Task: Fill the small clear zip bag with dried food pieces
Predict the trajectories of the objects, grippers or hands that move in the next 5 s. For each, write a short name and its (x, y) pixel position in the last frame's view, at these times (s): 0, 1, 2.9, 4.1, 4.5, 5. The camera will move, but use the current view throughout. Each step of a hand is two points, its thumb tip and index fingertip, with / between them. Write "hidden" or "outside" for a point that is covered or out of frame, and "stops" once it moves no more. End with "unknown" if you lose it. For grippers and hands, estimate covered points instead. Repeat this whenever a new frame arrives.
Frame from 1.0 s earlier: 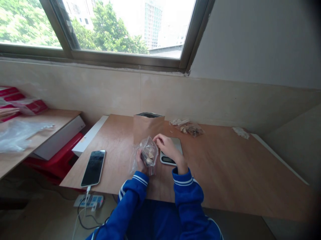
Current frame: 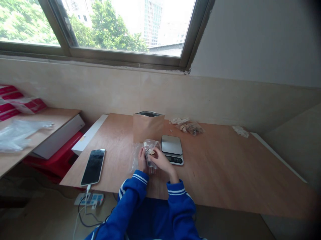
clear zip bag: (151, 153) (151, 152) (153, 154) (154, 153) (167, 156) (159, 159)
handful of dried food pieces: (153, 153) (159, 114) hidden hidden hidden hidden
left hand: (144, 149)/(145, 147) (141, 148)/(145, 148) (145, 148)/(147, 149) (144, 149)/(148, 150) (158, 154)/(158, 155) (152, 151)/(153, 154)
right hand: (149, 155)/(149, 151) (158, 114)/(158, 114) (149, 161)/(146, 159) (163, 124)/(162, 118) (175, 149)/(172, 152) (163, 152)/(162, 153)

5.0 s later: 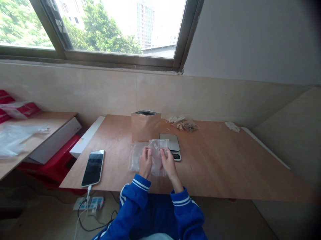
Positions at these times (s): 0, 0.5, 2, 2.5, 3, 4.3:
clear zip bag: (157, 157) (151, 166) (142, 154) stops
clear zip bag with dark and tan dried pieces: (187, 126) (187, 126) (191, 124) (196, 127) (197, 126) (152, 167)
right hand: (161, 149)/(160, 150) (155, 156)/(152, 160) (187, 132)/(189, 127) (195, 135)/(195, 130) (192, 131)/(192, 131) (159, 173)/(151, 171)

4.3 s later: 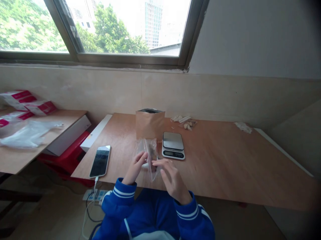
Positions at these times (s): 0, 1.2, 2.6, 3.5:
clear zip bag with dark and tan dried pieces: (152, 160) (164, 155) (151, 150) (148, 151)
left hand: (148, 154)/(149, 158) (150, 154)/(150, 160) (147, 146)/(152, 143) (143, 147)/(152, 145)
right hand: (160, 168)/(153, 166) (178, 154)/(179, 157) (149, 147)/(149, 142) (149, 147)/(147, 140)

